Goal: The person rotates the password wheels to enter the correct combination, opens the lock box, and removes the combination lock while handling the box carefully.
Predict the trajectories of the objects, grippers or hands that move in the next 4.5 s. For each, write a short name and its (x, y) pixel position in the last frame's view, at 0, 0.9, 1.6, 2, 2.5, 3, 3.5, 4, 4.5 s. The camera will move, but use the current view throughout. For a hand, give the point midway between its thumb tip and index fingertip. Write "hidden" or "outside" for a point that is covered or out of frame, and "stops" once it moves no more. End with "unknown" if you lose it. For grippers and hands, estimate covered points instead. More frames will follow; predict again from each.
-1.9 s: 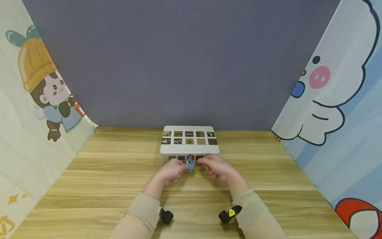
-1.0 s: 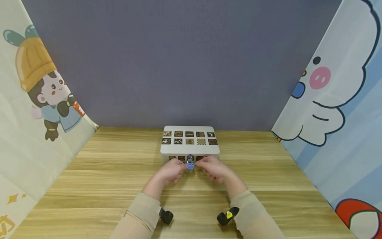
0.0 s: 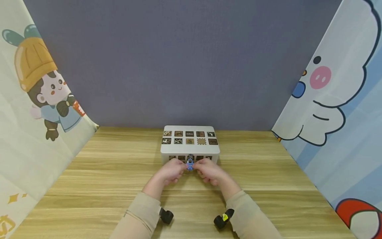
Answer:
right hand: (193, 170) (194, 170) (194, 170) (195, 170) (195, 170) (196, 169) (199, 166) (199, 164) (194, 167)

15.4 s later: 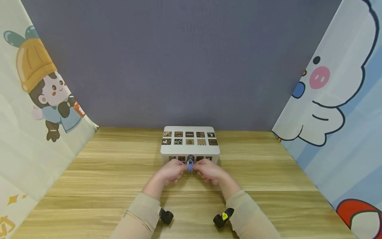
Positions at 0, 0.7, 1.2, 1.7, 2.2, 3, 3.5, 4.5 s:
right hand: (194, 171) (195, 170) (195, 170) (195, 170) (196, 168) (200, 161) (197, 164) (193, 170)

